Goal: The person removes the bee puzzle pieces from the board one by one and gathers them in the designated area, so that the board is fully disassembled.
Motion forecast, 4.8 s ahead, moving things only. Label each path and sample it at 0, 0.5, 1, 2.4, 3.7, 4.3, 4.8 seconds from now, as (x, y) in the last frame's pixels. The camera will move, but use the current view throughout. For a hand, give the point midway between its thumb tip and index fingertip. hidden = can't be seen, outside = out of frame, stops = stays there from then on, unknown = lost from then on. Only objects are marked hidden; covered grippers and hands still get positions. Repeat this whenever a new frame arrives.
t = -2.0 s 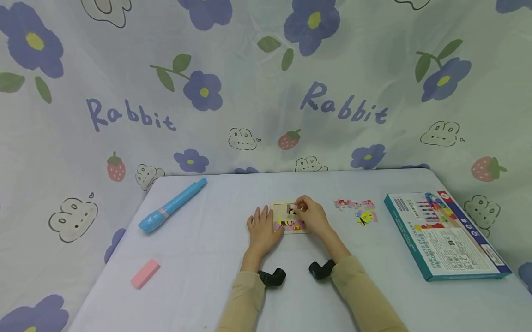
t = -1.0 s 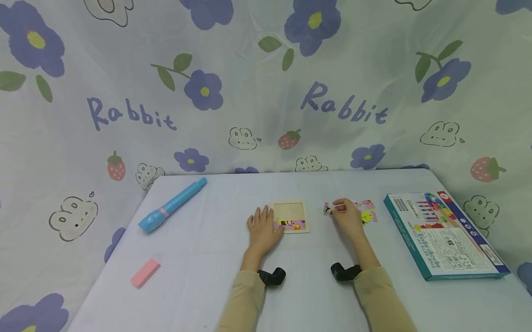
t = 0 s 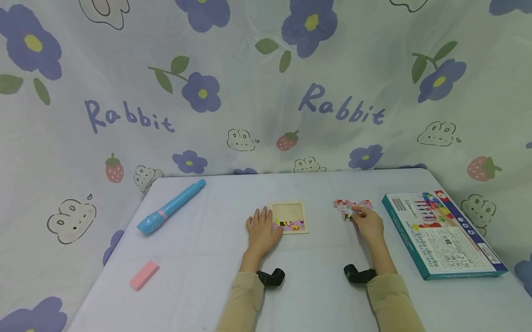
pink corner puzzle piece: (300, 226) (300, 226) (300, 226) (300, 223) (352, 223) (365, 226) (365, 227)
right hand: (352, 213) (340, 209) (317, 211) (295, 220) (350, 220) (364, 225) (352, 215)

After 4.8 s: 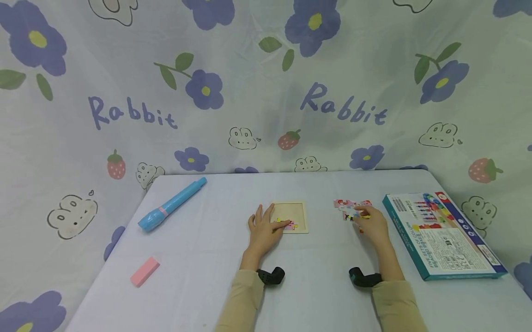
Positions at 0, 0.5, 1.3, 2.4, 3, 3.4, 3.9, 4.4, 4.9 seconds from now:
pink edge puzzle piece with bee stripes: (291, 226) (291, 226) (291, 226) (290, 223) (311, 216) (327, 216) (339, 220) (345, 226) (346, 225)
right hand: (353, 215) (327, 212) (296, 221) (286, 225) (309, 216) (327, 216) (341, 219) (348, 223) (346, 220)

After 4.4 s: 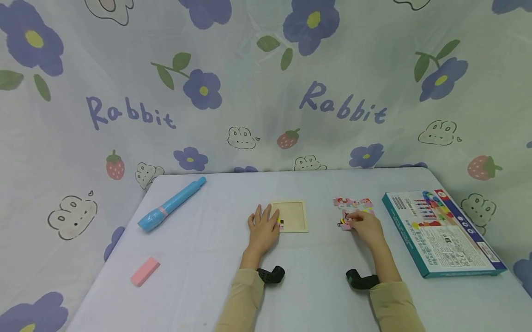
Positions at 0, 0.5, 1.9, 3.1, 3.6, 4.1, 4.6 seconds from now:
corner puzzle piece with yellow bee tail: (281, 224) (281, 224) (281, 224) (280, 224) (284, 218) (317, 215) (330, 216)
right hand: (348, 222) (345, 219) (279, 224) (273, 226) (281, 219) (313, 213) (327, 214)

